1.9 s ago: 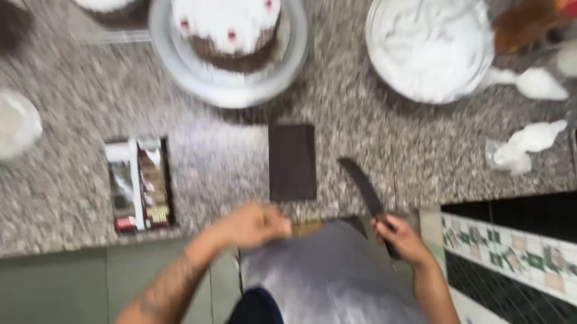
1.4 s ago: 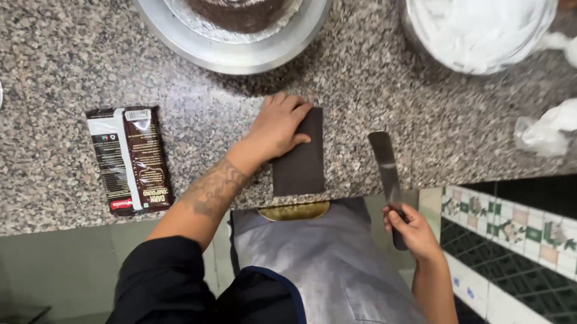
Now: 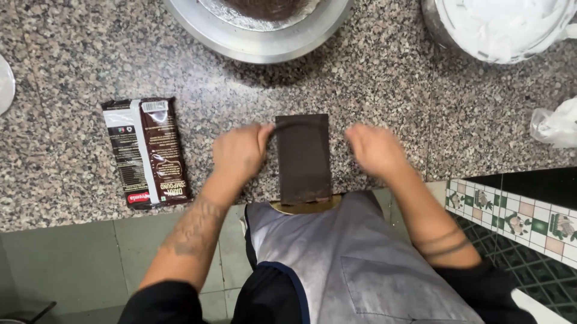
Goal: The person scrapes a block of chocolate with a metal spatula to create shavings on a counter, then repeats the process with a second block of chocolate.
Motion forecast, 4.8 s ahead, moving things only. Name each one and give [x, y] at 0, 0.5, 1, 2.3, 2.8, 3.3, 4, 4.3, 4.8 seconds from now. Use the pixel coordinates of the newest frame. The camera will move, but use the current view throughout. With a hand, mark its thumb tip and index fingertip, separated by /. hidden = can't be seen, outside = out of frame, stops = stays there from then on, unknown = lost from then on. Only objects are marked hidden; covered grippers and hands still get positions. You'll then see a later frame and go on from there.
metal spatula with black handle: [341, 131] [333, 129] [337, 127] [351, 191] [348, 197] [355, 197] [354, 130] [349, 192] [350, 188]
left hand: [268, 130]/[258, 141] [262, 128]/[254, 140] [268, 128]/[258, 139] [287, 184]/[269, 195] [288, 185]/[267, 198] [294, 185]/[274, 196] [289, 127]/[269, 140] [292, 182]/[270, 193] [291, 177]/[269, 187]
right hand: [351, 137]/[355, 142] [345, 135]/[348, 140] [349, 135]/[353, 140] [360, 194]/[365, 202] [356, 196]/[357, 199] [362, 199]/[367, 209] [366, 137]/[371, 147] [360, 194]/[360, 197] [362, 187]/[367, 195]

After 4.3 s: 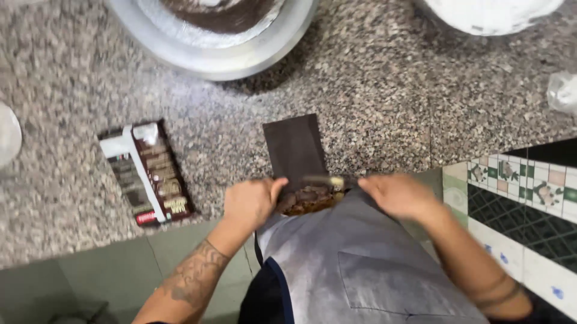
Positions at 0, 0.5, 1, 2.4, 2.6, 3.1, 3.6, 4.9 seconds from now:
metal spatula with black handle: [348, 182] [348, 177] [351, 179] [334, 150] [341, 175] [342, 174] [341, 183] [341, 124]
left hand: [286, 181]/[267, 193] [284, 176]/[265, 187] [288, 178]/[268, 191] [263, 148]/[247, 163] [273, 177]/[256, 193] [275, 177]/[257, 190] [276, 186]/[260, 200] [272, 118]/[253, 136]
right hand: [360, 182]/[363, 183] [360, 176]/[369, 181] [364, 177]/[369, 182] [346, 151]/[352, 156] [352, 171]/[360, 176] [353, 175]/[362, 180] [354, 180]/[362, 185] [358, 126]/[366, 135]

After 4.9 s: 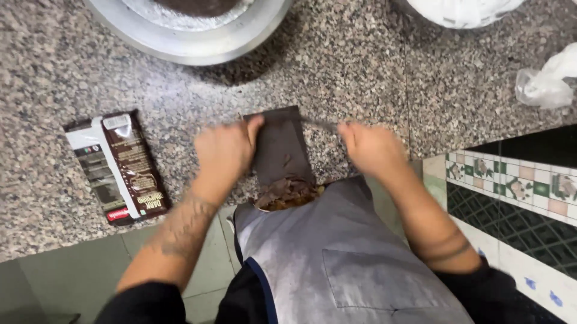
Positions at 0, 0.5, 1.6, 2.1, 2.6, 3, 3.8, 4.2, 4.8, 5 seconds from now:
metal spatula with black handle: [326, 125] [324, 124] [324, 132] [317, 140] [316, 149] [305, 120] [311, 157] [315, 173] [315, 154] [307, 114]
left hand: [260, 120]/[241, 138] [279, 114]/[257, 116] [274, 140]/[256, 152] [266, 146]/[248, 159] [267, 156]/[249, 169] [251, 135]/[233, 147] [262, 171]/[245, 181] [268, 181]/[249, 192] [267, 169]/[249, 178] [257, 127]/[238, 137]
right hand: [342, 126]/[351, 136] [341, 134]/[329, 130] [330, 137]/[339, 136] [320, 145]/[330, 143] [320, 152]/[330, 150] [310, 126]/[320, 124] [315, 162]/[324, 159] [318, 175]/[328, 173] [319, 158]/[328, 152] [314, 123]/[324, 123]

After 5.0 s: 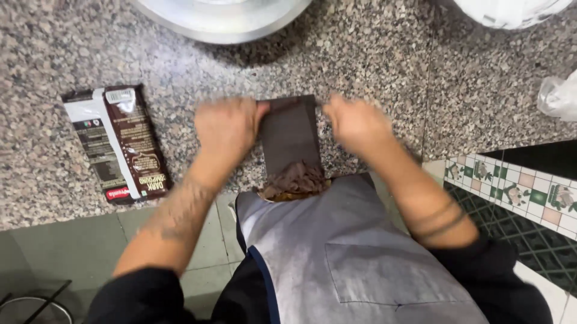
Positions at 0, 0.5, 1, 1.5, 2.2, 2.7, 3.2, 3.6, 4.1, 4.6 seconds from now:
metal spatula with black handle: [322, 101] [330, 116] [332, 119] [326, 124] [322, 122] [322, 151] [321, 157] [321, 156] [316, 151] [316, 162]
left hand: [268, 110]/[247, 120] [279, 115]/[258, 124] [285, 117]/[262, 125] [274, 126]/[252, 132] [257, 115]/[242, 121] [266, 162]/[247, 164] [272, 163]/[254, 171] [275, 170]/[260, 182] [270, 167]/[254, 180] [270, 167]/[255, 180]
right hand: [328, 111]/[337, 112] [335, 121]/[345, 122] [337, 124]/[347, 127] [331, 131]/[341, 130] [323, 131]/[333, 132] [326, 158]/[338, 155] [322, 156]/[334, 154] [323, 153]/[337, 161] [317, 149]/[331, 162] [317, 156]/[330, 166]

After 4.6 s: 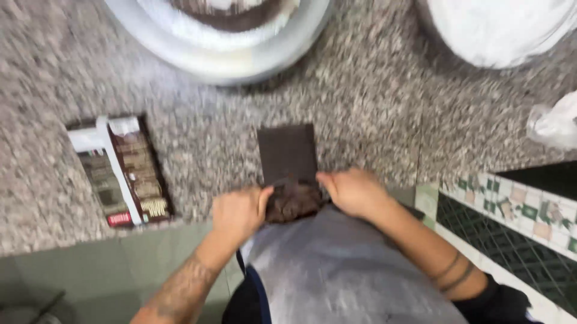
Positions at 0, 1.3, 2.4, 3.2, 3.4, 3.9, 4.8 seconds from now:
metal spatula with black handle: [317, 178] [325, 120] [320, 156] [310, 120] [312, 167] [321, 165] [319, 172]
left hand: [272, 183]/[257, 194] [276, 126]/[255, 143] [273, 161]/[254, 178] [255, 131]/[239, 150] [263, 175]/[248, 188] [271, 167]/[257, 184] [230, 159]/[243, 154]
right hand: [319, 173]/[331, 182] [331, 120]/[333, 125] [323, 154]/[325, 160] [313, 127]/[322, 137] [313, 167]/[324, 177] [323, 161]/[334, 174] [324, 181]/[330, 174]

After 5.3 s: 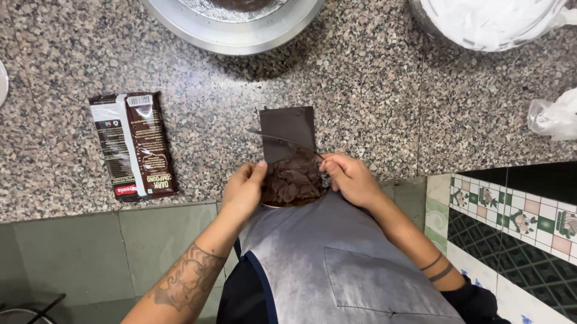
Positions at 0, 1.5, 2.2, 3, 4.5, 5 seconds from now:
metal spatula with black handle: [319, 156] [377, 145] [404, 151] [416, 165] [434, 156] [398, 181]
dark chocolate block: [292, 175] [290, 154] [375, 96] [466, 78] [440, 57] [343, 81]
left hand: [261, 163]/[265, 173] [255, 141]/[264, 147] [348, 77]/[349, 81] [452, 51]/[460, 43] [423, 30]/[426, 25] [315, 68]/[308, 53]
right hand: [326, 162]/[321, 165] [392, 141]/[365, 152] [424, 150]/[392, 146] [426, 173]/[407, 166] [433, 156]/[426, 152] [400, 178]/[388, 173]

